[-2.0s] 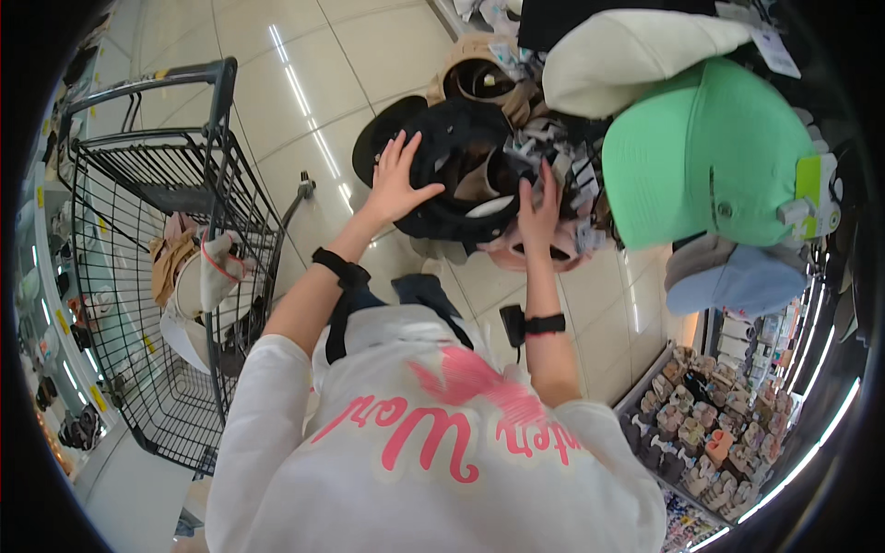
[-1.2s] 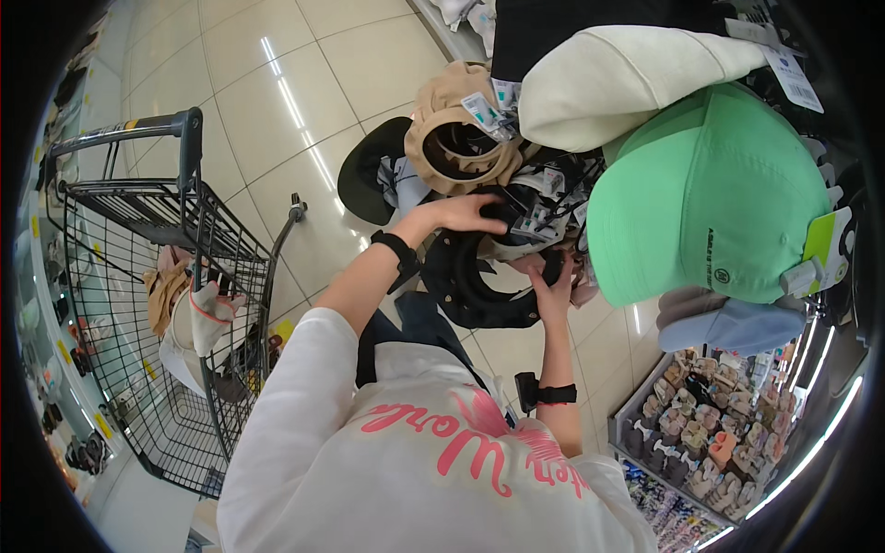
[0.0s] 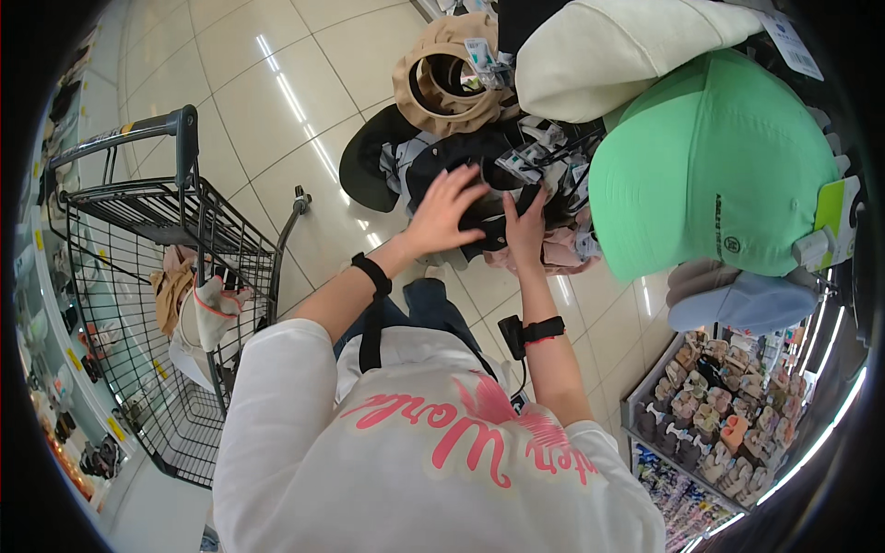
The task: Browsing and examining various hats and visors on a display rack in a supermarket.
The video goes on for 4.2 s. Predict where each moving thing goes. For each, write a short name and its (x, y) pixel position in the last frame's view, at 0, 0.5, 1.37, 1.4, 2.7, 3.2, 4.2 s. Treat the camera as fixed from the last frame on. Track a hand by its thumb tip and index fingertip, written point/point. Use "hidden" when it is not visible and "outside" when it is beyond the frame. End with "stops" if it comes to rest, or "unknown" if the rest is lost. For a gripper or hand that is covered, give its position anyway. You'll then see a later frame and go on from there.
black open-top sun hat: (467, 187) (475, 207) (504, 238) (504, 235) (491, 184) (492, 201) (472, 200)
left hand: (478, 226)/(480, 178) (489, 223)/(495, 207) (474, 209)/(486, 175) (474, 207)/(486, 173) (493, 235)/(506, 222) (487, 222)/(504, 206) (498, 223)/(511, 206)
right hand: (507, 195)/(544, 180) (519, 215)/(558, 200) (525, 271)/(569, 249) (525, 275)/(565, 256) (611, 276)/(608, 251) (600, 261)/(594, 239) (563, 248)/(555, 230)

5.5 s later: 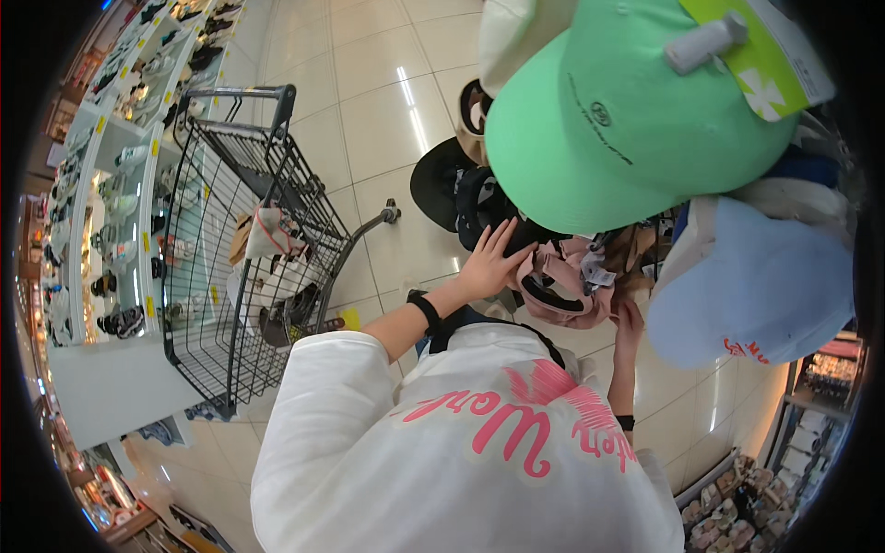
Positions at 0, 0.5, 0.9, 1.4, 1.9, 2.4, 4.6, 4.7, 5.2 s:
black open-top sun hat: (509, 221) (502, 205) stops
cream visor with black band: hidden (264, 267) (264, 267) (264, 267) (271, 257) (185, 257) (460, 399) (474, 416) (395, 403)
left hand: (514, 270)/(534, 244) (386, 284)/(397, 267) (253, 284)/(250, 270) (222, 242)/(222, 237) (274, 267)/(268, 265) (193, 278)/(196, 274) (408, 325)/(427, 306) (413, 353)/(432, 334) (348, 350)/(352, 327)
right hand: (622, 307)/(619, 299) (522, 300)/(519, 301) (454, 226)/(450, 226) (408, 243)/(408, 245) (433, 267)/(435, 272) (313, 215)/(313, 219) (440, 335)/(447, 313) (452, 359)/(455, 337) (608, 342)/(610, 329)

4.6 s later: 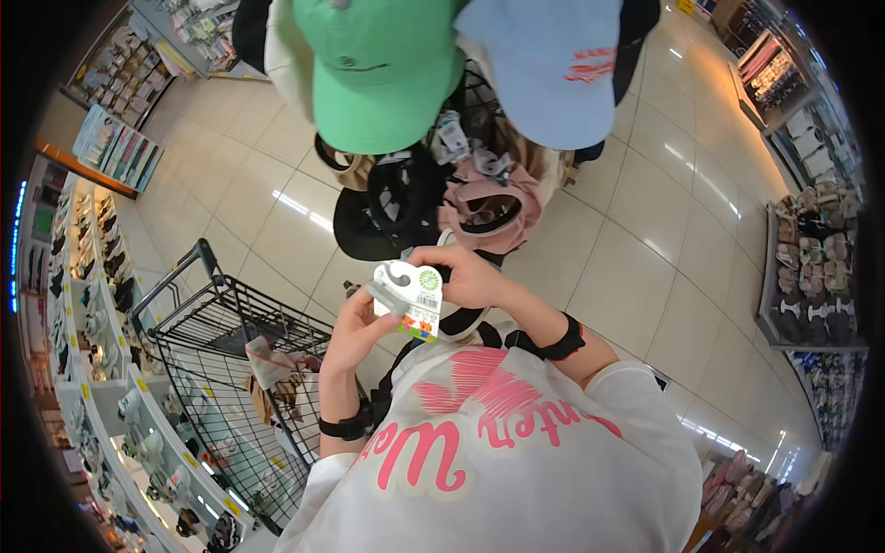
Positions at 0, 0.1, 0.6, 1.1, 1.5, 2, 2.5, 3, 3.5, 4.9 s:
cream visor with black band: (456, 307) (479, 310) (434, 374) (393, 429) (354, 418) (368, 422) (379, 414) (381, 400) (373, 401) (360, 405)
pink open-top sun hat: (491, 207) (491, 207) (491, 207) (491, 207) (460, 209) (409, 203) (403, 212) (396, 235) stops
beige and tan sun hats: (546, 169) (546, 169) (546, 169) (546, 169) (546, 169) (546, 169) (546, 169) (506, 199) (492, 202) (433, 205)
left hand: (394, 313)/(396, 289) (417, 330)/(419, 306) (377, 377)/(368, 360) (355, 440)/(340, 427) (327, 433)/(314, 419) (327, 438)/(313, 423) (333, 429)/(319, 414) (319, 422)/(312, 408) (321, 413)/(312, 397) (321, 434)/(312, 418)
right hand: (419, 295)/(407, 275) (441, 303)/(428, 285) (548, 197)/(541, 190) (490, 145)/(483, 129) (448, 164)/(440, 148) (362, 167)/(370, 138) (407, 191)/(398, 170) (485, 170)/(494, 131) (419, 181)/(429, 162) (512, 156)/(525, 136)

